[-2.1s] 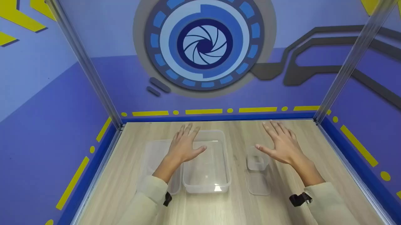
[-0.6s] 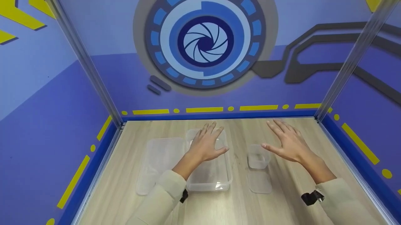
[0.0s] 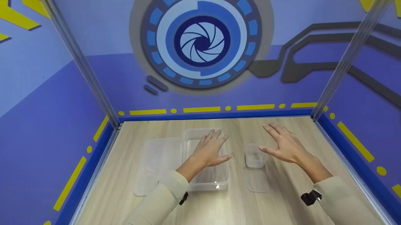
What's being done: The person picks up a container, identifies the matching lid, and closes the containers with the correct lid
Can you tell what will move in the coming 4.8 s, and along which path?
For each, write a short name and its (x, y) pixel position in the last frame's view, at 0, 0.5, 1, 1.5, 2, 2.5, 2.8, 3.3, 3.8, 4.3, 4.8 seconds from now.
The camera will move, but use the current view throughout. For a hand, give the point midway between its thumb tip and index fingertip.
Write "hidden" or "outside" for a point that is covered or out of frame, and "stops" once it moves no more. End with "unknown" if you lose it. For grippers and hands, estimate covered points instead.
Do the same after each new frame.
left hand: (232, 147) (236, 153) (242, 161) (244, 164) (246, 168) (247, 171) (249, 175) (250, 179) (251, 182) (253, 183) (255, 184)
right hand: (264, 138) (262, 146) (263, 153) (262, 162) (263, 169) (263, 173) (263, 176) (262, 180) (263, 182) stops

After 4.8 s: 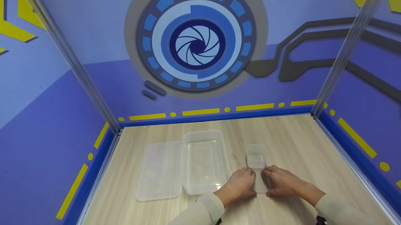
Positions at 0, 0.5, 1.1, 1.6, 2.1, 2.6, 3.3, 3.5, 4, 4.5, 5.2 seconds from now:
small square translucent plastic lid: (260, 181) (260, 181) (260, 182) (260, 182) (260, 182) (261, 182) (261, 182) (260, 180) (260, 178) (259, 175) (257, 170)
left hand: (256, 185) (256, 185) (256, 185) (255, 186) (255, 186) (255, 186) (256, 184) (256, 183) (255, 181) (255, 178) (253, 174)
right hand: (266, 184) (266, 184) (266, 185) (266, 184) (266, 183) (266, 184) (266, 183) (266, 181) (266, 180) (266, 177) (263, 173)

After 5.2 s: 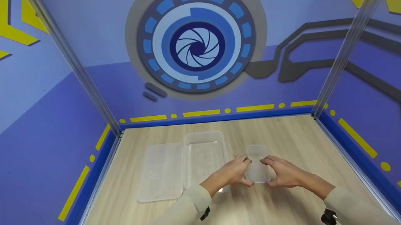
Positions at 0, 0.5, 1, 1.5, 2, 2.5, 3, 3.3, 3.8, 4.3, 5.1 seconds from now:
small square translucent plastic lid: (258, 171) (257, 170) (256, 168) (254, 165) (253, 159) (252, 155) (254, 151) stops
left hand: (254, 174) (253, 173) (253, 172) (250, 168) (249, 160) (247, 156) (245, 152) (245, 151) (244, 151) (245, 153) (246, 146)
right hand: (264, 174) (264, 174) (263, 171) (262, 167) (264, 162) (265, 156) (267, 153) stops

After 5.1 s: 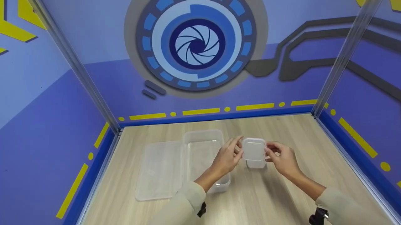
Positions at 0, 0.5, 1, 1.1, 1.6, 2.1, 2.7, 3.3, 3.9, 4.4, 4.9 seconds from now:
left hand: (246, 146) (251, 151) (252, 153) (251, 153) (249, 154) (248, 152) (251, 148) (251, 147) (253, 150) (253, 153) (253, 153)

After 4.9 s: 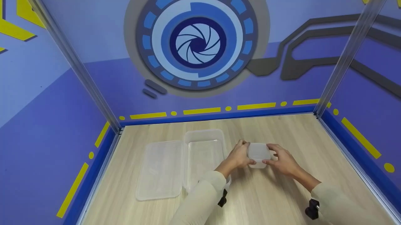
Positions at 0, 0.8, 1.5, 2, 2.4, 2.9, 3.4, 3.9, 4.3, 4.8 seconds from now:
left hand: (254, 154) (255, 155) (255, 156) (255, 157) (255, 157) (255, 157) (254, 157) (251, 155) (243, 153) (228, 149)
right hand: (266, 155) (265, 156) (266, 156) (265, 157) (266, 156) (265, 156) (265, 156) (265, 155) (256, 153) (246, 150)

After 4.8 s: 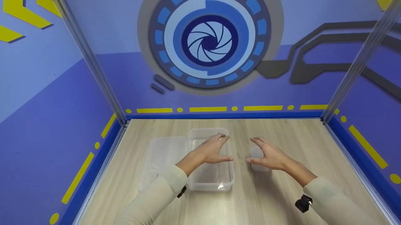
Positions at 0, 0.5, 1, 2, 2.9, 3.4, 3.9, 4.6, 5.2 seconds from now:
left hand: (233, 149) (215, 141) (194, 135) (168, 137) (151, 140) (147, 144) (149, 148) (153, 151) (155, 154)
right hand: (250, 151) (241, 148) (230, 146) (208, 148) (191, 149) (183, 150) (177, 153) (167, 162) (174, 164)

